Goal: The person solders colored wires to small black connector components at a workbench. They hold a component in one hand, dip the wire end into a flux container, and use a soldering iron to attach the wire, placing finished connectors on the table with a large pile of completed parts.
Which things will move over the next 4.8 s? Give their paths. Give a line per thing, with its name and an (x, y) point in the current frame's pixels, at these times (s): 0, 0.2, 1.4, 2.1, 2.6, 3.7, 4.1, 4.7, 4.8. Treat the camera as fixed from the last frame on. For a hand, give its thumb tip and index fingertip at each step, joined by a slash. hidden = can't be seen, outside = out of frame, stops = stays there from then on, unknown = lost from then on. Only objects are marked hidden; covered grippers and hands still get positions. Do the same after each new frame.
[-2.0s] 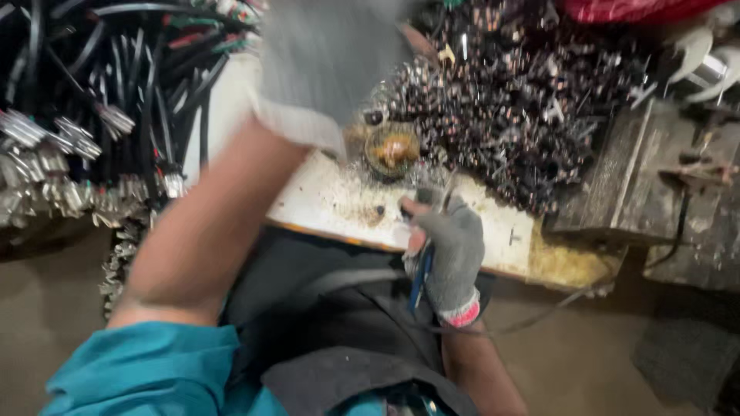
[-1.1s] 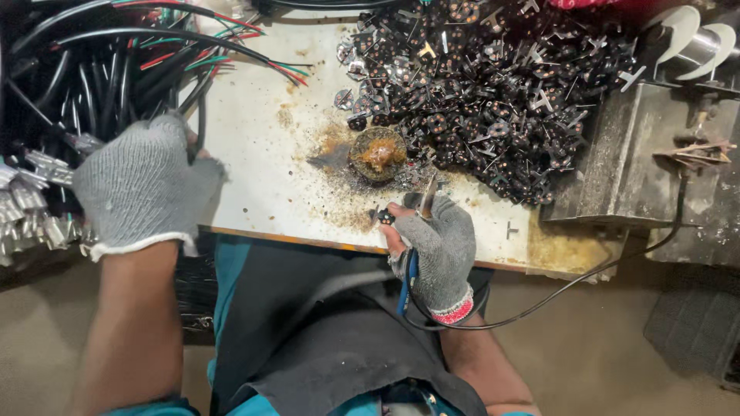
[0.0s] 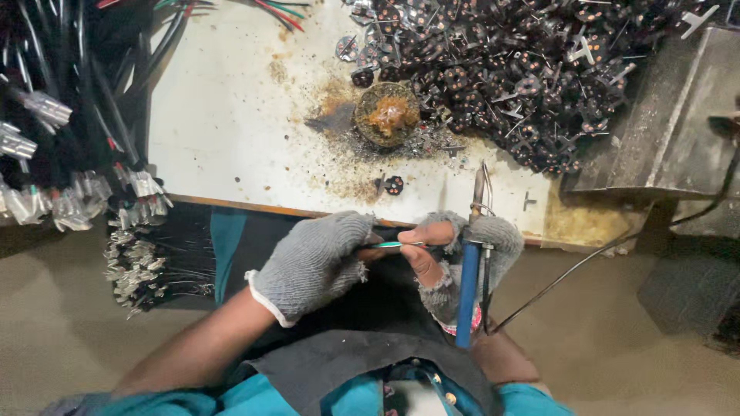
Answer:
blue-handled soldering iron: (472, 254) (462, 272) (465, 236) (450, 212) (429, 211) (429, 273) stops
black cable with colored wires: (364, 247) (357, 237) (361, 228) (322, 123) (321, 120) (362, 208) stops
small round black connector: (393, 185) (393, 185) (393, 185) (393, 185) (391, 180) (381, 195) stops
left hand: (361, 271)/(368, 245) (365, 254)/(366, 229) (384, 236)/(379, 227) (361, 124)/(345, 118) (360, 125)/(341, 115) (370, 216)/(366, 199) (378, 215)/(368, 199) (379, 214)/(374, 190) (379, 215)/(372, 193)
right hand: (408, 242)/(412, 239) (404, 237)/(412, 238) (401, 226)/(413, 220) (415, 184)/(422, 182) (403, 194)/(401, 171) (408, 265)/(411, 243) (403, 257)/(415, 281) (410, 263)/(408, 257) (403, 255)/(415, 272)

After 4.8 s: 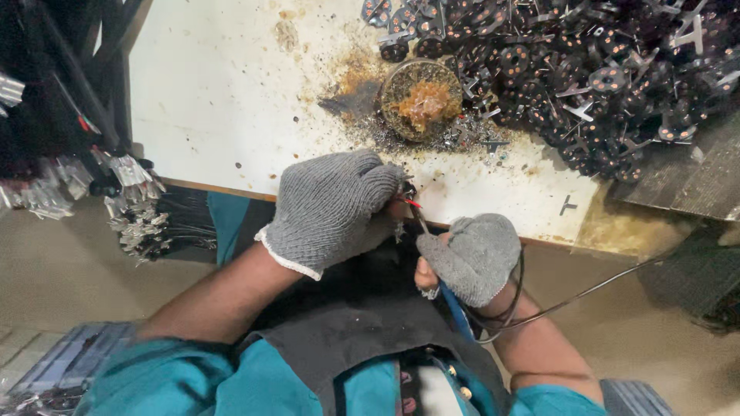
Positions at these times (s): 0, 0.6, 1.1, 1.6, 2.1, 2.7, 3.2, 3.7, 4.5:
blue-handled soldering iron: (439, 272) (439, 267) (478, 225) (484, 224) (479, 229) (492, 228) (506, 217) (494, 225) (470, 235)
black cable with colored wires: (384, 203) (385, 203) (385, 199) (387, 202) (381, 210) (374, 212) (341, 114) (346, 115) (366, 247)
small round black connector: (407, 190) (407, 190) (407, 188) (405, 187) (403, 180) (388, 145) (355, 28) (362, 35) (426, 207)
left hand: (397, 212)/(392, 189) (395, 211)/(394, 188) (393, 200)/(389, 188) (396, 210)/(393, 191) (391, 218)/(383, 209) (386, 230)/(384, 217) (374, 128)/(357, 123) (377, 129)/(359, 123) (396, 281)/(383, 260)
right hand: (418, 246)/(428, 265) (420, 244)/(428, 266) (449, 201)/(477, 176) (418, 200)/(419, 203) (400, 235)/(422, 210) (418, 221)/(428, 213) (444, 188)/(455, 191) (434, 187)/(444, 182) (425, 211)/(424, 197)

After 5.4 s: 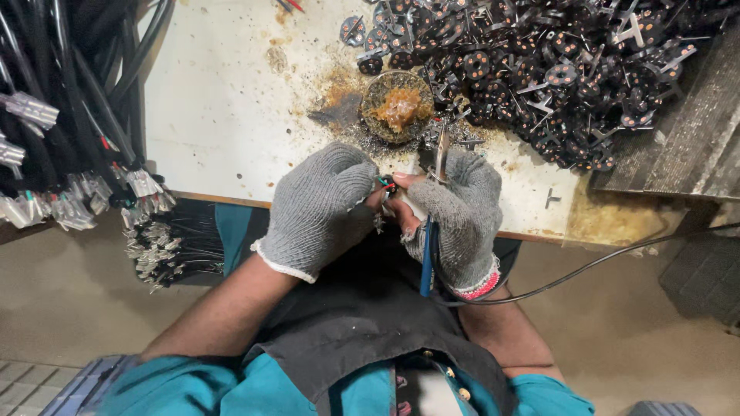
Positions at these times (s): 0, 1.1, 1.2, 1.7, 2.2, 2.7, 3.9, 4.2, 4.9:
blue-handled soldering iron: (434, 217) (432, 259) (431, 260) (432, 263) (431, 261) (588, 192) (488, 212) (497, 240) (450, 226)
black cable with colored wires: (365, 199) (370, 195) (370, 195) (368, 197) (369, 196) (372, 192) (374, 193) (348, 208) hidden
small round black connector: hidden hidden hidden hidden hidden hidden (434, 186) (439, 182) (419, 192)
small round black connector: hidden hidden hidden hidden hidden hidden (463, 177) (411, 216) (411, 216)
left hand: (378, 194)/(367, 187) (378, 205)/(374, 182) (376, 210)/(374, 182) (381, 202)/(378, 181) (380, 209)/(375, 182) (383, 195)/(377, 182) (383, 189)/(376, 177) (343, 224)/(348, 190) (463, 38)/outside
right hand: (392, 197)/(399, 172) (415, 236)/(425, 257) (405, 252)/(407, 257) (413, 262)/(406, 253) (413, 251)/(409, 239) (565, 155)/(622, 132) (439, 189)/(449, 181) (443, 197)/(472, 211) (431, 197)/(437, 191)

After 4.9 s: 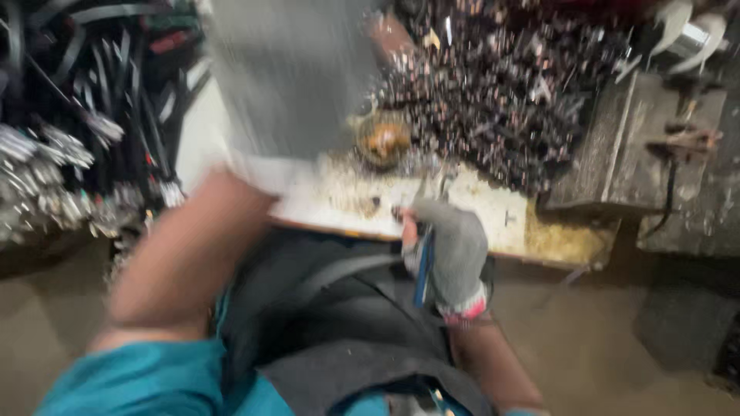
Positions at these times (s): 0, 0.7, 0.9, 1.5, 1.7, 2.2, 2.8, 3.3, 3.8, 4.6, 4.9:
blue-handled soldering iron: (425, 240) (413, 227) (405, 238) (476, 258) (440, 269) (440, 260) (455, 257) (443, 273) (445, 261) (444, 239) (405, 250)
black cable with colored wires: hidden hidden (135, 128) (350, 267) (351, 263) (352, 254) (349, 255) (350, 252) (342, 262) (326, 233) (326, 156)
small round black connector: (399, 213) (396, 194) (395, 196) (367, 211) stops
left hand: (424, 79)/(403, 27) (177, 167)/(133, 157) (159, 148)/(108, 140) (324, 294)/(318, 279) (345, 303)/(352, 260) (364, 264)/(367, 252) (371, 258)/(362, 252) (371, 259)/(371, 250) (373, 266)/(366, 252) (352, 234)/(346, 225) (354, 158)/(343, 150)
right hand: (409, 218)/(414, 210) (391, 210)/(388, 210) (390, 225)/(397, 207) (423, 244)/(418, 241) (386, 255)/(386, 259) (385, 250)/(389, 242) (395, 261)/(401, 257) (392, 262)/(395, 250) (389, 261)/(395, 257) (405, 233)/(407, 220) (382, 237)/(380, 205)

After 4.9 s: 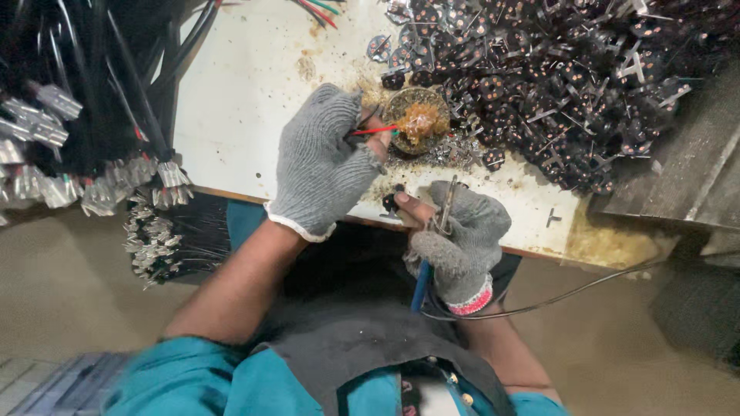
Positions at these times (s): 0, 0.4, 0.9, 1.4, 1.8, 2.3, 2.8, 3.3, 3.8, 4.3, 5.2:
blue-handled soldering iron: (432, 246) (420, 241) (471, 262) (447, 285) (446, 286) (448, 286) (432, 280) (444, 284) (434, 278) (470, 256) (456, 239)
black cable with colored wires: (349, 135) (345, 140) (348, 222) (353, 221) (354, 222) (356, 220) (358, 221) stops
left hand: (382, 139)/(370, 129) (374, 140)/(366, 130) (375, 233)/(371, 219) (380, 234)/(370, 214) (384, 235)/(377, 207) (385, 230)/(377, 210) (383, 230)/(379, 210) (387, 227)/(378, 207) (386, 225)/(379, 205) (385, 227)/(381, 203) (390, 232)/(391, 197)
right hand: (407, 229)/(408, 192) (401, 223)/(412, 193) (424, 285)/(439, 229) (416, 276)/(425, 251) (423, 267)/(424, 255) (425, 266)/(427, 251) (411, 258)/(420, 281) (422, 263)/(424, 255) (412, 260)/(423, 280) (436, 254)/(464, 217) (396, 223)/(406, 222)

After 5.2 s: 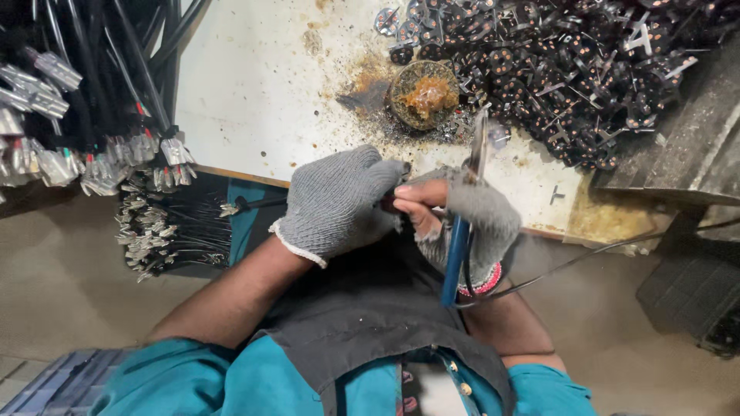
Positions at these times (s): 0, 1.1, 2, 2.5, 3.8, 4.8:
blue-handled soldering iron: (464, 214) (491, 239) (478, 251) (486, 211) (450, 216) (455, 253)
black cable with colored wires: (370, 200) (370, 217) (375, 219) (361, 106) (371, 189) (381, 190)
small round black connector: hidden (410, 190) (408, 184) (379, 62) (404, 179) (405, 176)
left hand: (396, 211)/(396, 175) (401, 227)/(397, 222) (406, 233)/(397, 223) (388, 110)/(374, 102) (391, 196)/(380, 185) (397, 189)/(386, 185)
right hand: (403, 200)/(413, 198) (428, 230)/(437, 212) (416, 229)/(423, 226) (433, 182)/(443, 179) (414, 196)/(416, 169) (427, 239)/(436, 212)

